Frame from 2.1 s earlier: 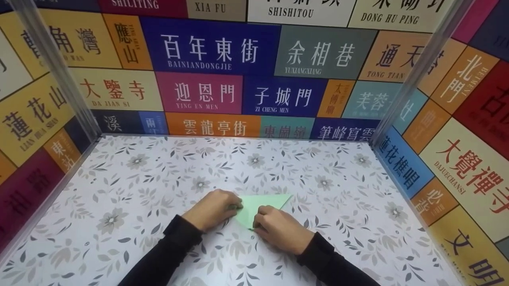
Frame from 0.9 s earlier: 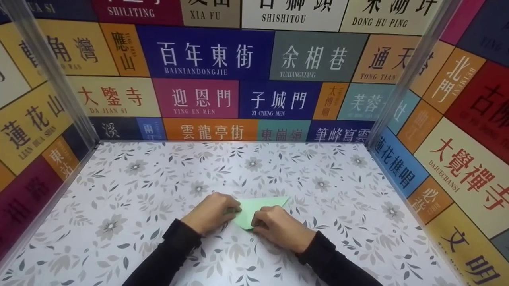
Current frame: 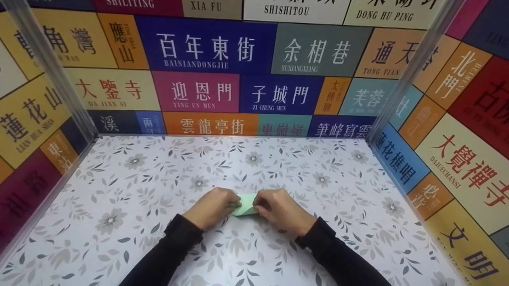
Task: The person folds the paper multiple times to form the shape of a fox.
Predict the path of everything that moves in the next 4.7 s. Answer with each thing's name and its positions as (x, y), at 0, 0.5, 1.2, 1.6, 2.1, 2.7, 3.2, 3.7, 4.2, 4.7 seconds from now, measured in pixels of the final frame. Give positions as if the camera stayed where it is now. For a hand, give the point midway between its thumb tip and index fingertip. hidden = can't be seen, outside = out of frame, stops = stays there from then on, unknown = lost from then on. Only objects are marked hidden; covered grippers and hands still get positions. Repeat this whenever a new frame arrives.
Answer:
right hand: (259, 203) (258, 194) (257, 188) stops

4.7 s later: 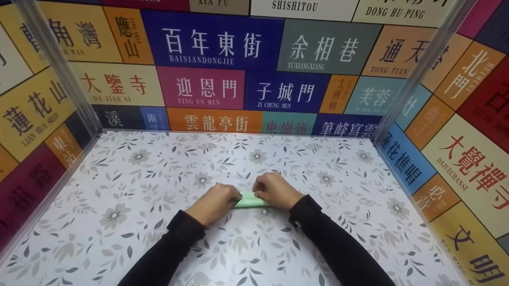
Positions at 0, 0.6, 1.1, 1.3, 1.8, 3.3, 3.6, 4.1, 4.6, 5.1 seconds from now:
left hand: (243, 199) (243, 199) (246, 196) (248, 194) (258, 197) (252, 203) (250, 204) (245, 204) stops

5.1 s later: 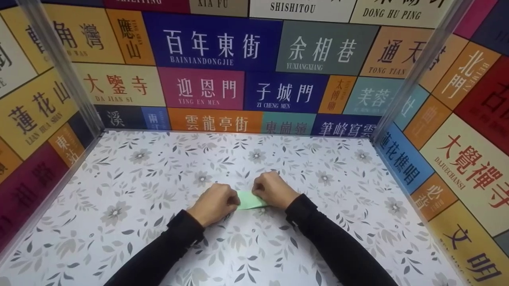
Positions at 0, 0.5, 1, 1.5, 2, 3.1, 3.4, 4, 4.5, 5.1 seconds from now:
right hand: (259, 189) (261, 189) (260, 188) (260, 185) (259, 198) (257, 202) (260, 202) (265, 202) (270, 202) (282, 201)

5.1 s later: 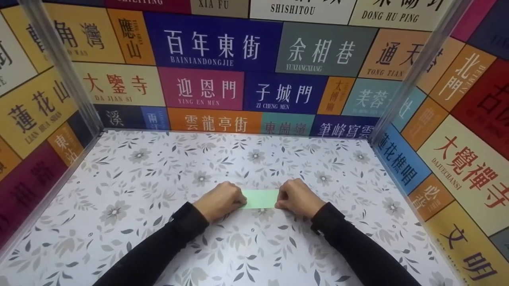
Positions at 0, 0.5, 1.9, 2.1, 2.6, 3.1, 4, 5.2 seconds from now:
left hand: (250, 201) (250, 201) (253, 199) (253, 198) (260, 199) (258, 203) stops
right hand: (281, 201) (281, 200) (282, 189) stops

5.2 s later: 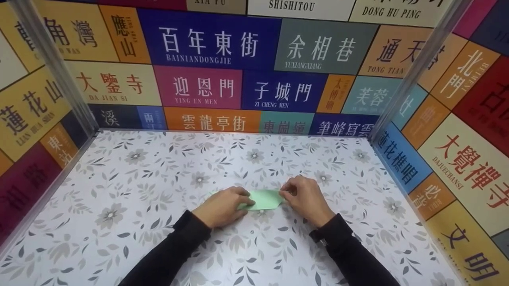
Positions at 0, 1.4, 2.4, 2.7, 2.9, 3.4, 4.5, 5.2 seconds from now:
right hand: (285, 189) (271, 208) (266, 209) (266, 215) stops

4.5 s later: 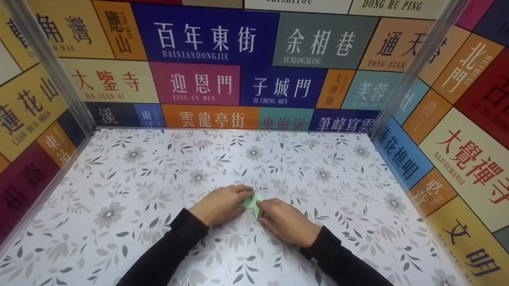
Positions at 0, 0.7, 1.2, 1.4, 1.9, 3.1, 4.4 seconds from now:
right hand: (264, 214) (263, 213) (263, 214) (262, 213) (262, 213) (270, 188) (264, 187)

